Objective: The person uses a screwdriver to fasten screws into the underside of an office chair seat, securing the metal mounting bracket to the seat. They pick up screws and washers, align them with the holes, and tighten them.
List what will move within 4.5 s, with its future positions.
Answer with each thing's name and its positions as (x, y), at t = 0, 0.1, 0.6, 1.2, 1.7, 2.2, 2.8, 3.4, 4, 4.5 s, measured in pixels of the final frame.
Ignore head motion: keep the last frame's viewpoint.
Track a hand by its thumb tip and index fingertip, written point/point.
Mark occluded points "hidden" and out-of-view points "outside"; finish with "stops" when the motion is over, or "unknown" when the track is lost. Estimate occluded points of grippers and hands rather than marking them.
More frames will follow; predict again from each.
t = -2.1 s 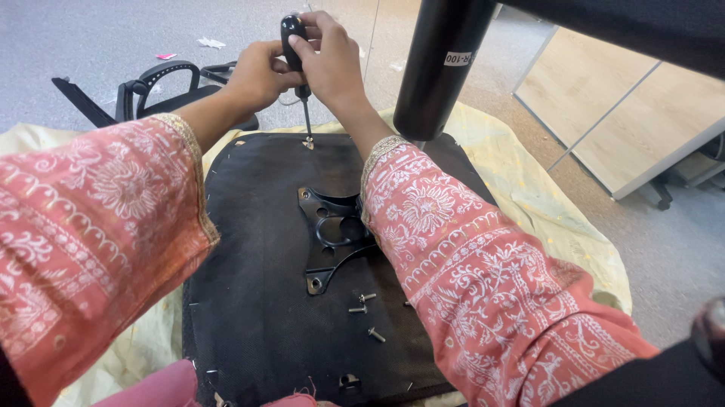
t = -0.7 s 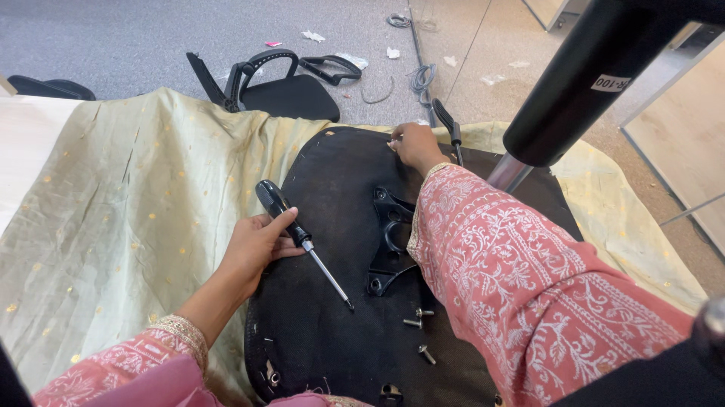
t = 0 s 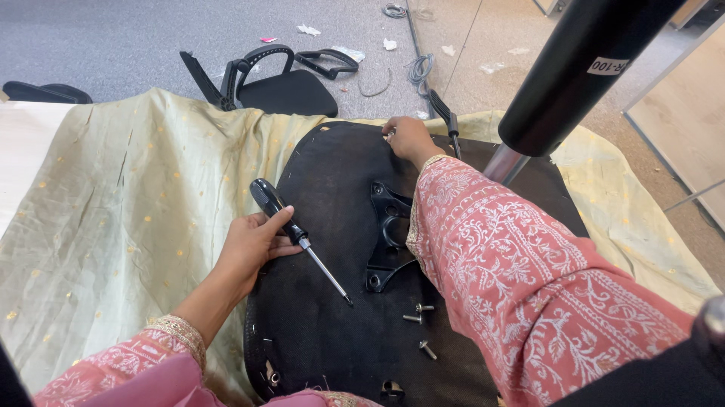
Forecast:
right hand: (386, 139)/(386, 132) (389, 133)/(402, 127) (391, 133)/(399, 133) (385, 133)/(399, 131) (390, 131)/(388, 126) (393, 131)/(391, 126) (394, 131)/(392, 125) (389, 131)/(395, 124) (389, 130)/(393, 127) (386, 127)/(383, 121)

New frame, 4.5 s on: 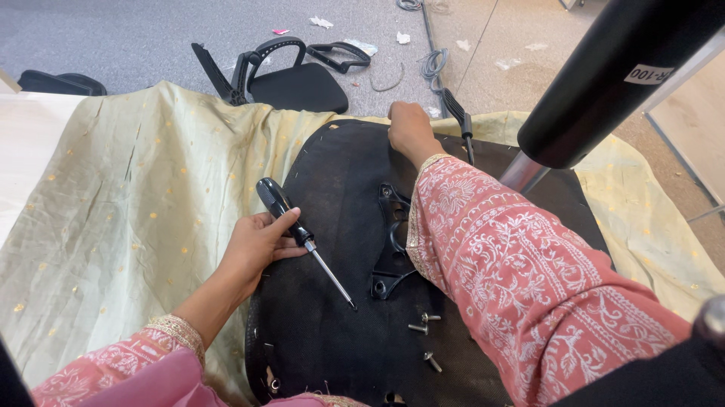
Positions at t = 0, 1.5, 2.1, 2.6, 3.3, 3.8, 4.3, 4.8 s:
right hand: (398, 125)/(395, 119) (397, 126)/(406, 123) (395, 128)/(404, 121) (399, 122)/(409, 118) (406, 125)/(407, 121) (404, 123)/(400, 128) (400, 133)/(393, 122) (402, 125)/(413, 124)

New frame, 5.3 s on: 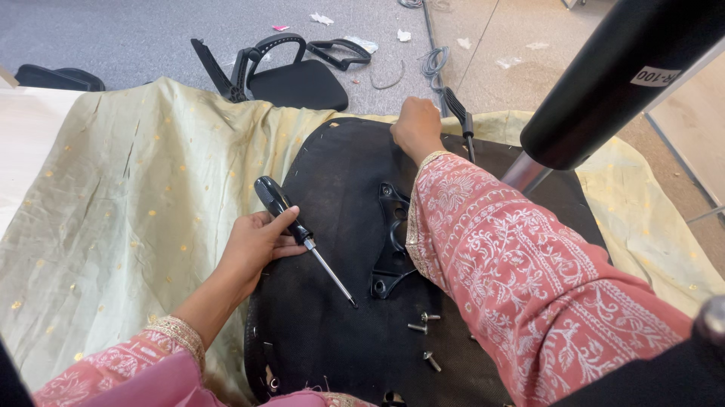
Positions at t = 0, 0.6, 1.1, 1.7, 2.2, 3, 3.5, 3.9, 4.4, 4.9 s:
long silver screw: hidden hidden hidden hidden hidden hidden (363, 132) (366, 162) (392, 236) (458, 296)
left hand: (293, 208)/(295, 226) (294, 208)/(297, 224) (296, 207)/(298, 224) (294, 207)/(297, 224) (296, 206)/(297, 225) (295, 206)/(299, 222) (294, 204)/(299, 221) (295, 202)/(298, 217) (293, 197)/(299, 209) (284, 203)/(289, 214)
right hand: (401, 125)/(407, 118) (397, 121)/(408, 118) (407, 119)/(407, 116) (398, 124)/(400, 121) (410, 122)/(412, 118) (407, 112)/(407, 106) (373, 127)/(370, 127) (372, 152)/(368, 153) (396, 225)/(394, 224) (465, 286)/(461, 290)

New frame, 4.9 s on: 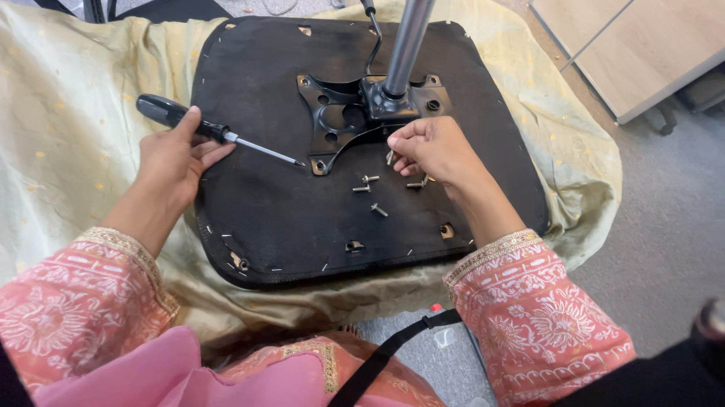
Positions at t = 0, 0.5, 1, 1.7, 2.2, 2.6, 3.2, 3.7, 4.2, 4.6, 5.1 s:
black-handled screwdriver: (212, 130) (218, 176) (217, 203) (204, 223) (215, 227) (221, 227) (220, 230) (206, 240) (195, 245) (149, 244) (69, 283)
long silver screw: (390, 156) (397, 189) (353, 203) stops
round metal washer: hidden hidden hidden (431, 174) (431, 174) (431, 176) (441, 167) (443, 170) (439, 178) (353, 222) (248, 260)
left hand: (192, 109)/(204, 125) (194, 158)/(210, 166) (191, 189)/(208, 194) (177, 205)/(193, 213) (189, 209)/(204, 218) (196, 209)/(210, 219) (197, 214)/(209, 219) (189, 227)/(192, 229) (176, 233)/(187, 238) (122, 244)/(142, 239) (36, 280)/(47, 277)
right hand: (393, 141)/(391, 146) (398, 181)/(394, 178) (407, 180)/(401, 176) (423, 206)/(424, 174) (442, 178)/(442, 167) (430, 181)/(437, 172) (438, 170)/(446, 166) (441, 167)/(440, 171) (437, 171)/(435, 175) (356, 220)/(350, 215) (258, 252)/(254, 249)

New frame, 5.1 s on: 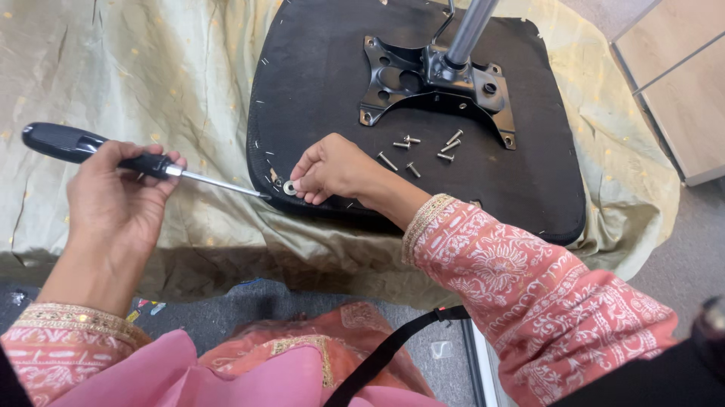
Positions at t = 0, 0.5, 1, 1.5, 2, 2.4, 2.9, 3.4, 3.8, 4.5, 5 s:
black-handled screwdriver: (147, 163) (147, 187) (167, 199) (196, 210) (218, 220) (219, 222) (230, 229) (244, 230) (245, 230) (229, 226) (229, 228)
round metal washer: (290, 188) (276, 191) (257, 149) (282, 189) stops
left hand: (126, 150)/(134, 153) (153, 154)/(145, 164) (173, 160)/(163, 172) (218, 171)/(207, 177) (237, 181)/(227, 187) (240, 186)/(230, 192) (253, 197)/(247, 193) (270, 198)/(256, 195) (272, 196)/(258, 192) (246, 188)/(243, 191) (247, 192)/(244, 195)
right hand: (299, 185)/(296, 183) (283, 186)/(281, 186) (285, 168)/(267, 153) (290, 183)/(288, 184) (289, 183)/(289, 188) (291, 185)/(291, 188) (290, 182)/(287, 185) (286, 177)/(284, 182) (289, 179)/(286, 182) (436, 126)/(433, 123) (481, 136)/(476, 129)

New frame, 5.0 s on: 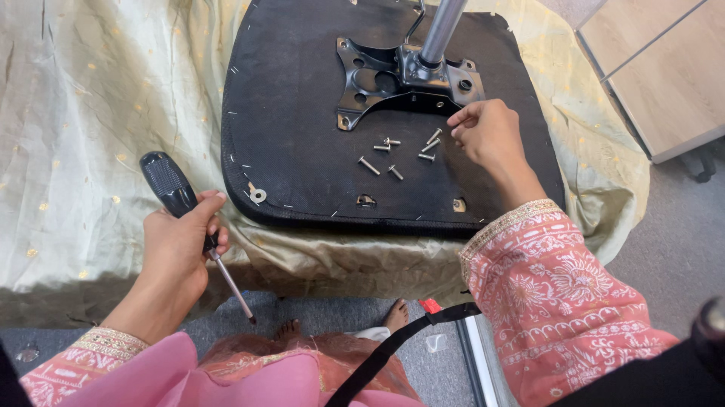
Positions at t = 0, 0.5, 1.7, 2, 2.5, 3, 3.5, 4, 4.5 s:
black-handled screwdriver: (203, 234) (201, 233) (216, 234) (217, 234) (217, 236) (218, 237) (218, 237) (191, 160) (226, 128)
short silver screw: (427, 156) (423, 155) (259, 188) (258, 191) (255, 196) stops
left hand: (221, 196)/(218, 198) (220, 195)/(217, 197) (243, 198)/(230, 192) (244, 200)/(230, 193) (245, 200)/(230, 193) (245, 202)/(230, 194) (245, 201)/(229, 195) (199, 138)/(195, 103) (232, 129)/(243, 96)
right hand: (458, 134)/(454, 127) (428, 162)/(431, 155) (264, 186)/(261, 173) (263, 191)/(259, 179) (259, 195)/(254, 184) (254, 198)/(250, 189) (254, 201)/(251, 185) (213, 117)/(208, 91) (206, 87)/(193, 7)

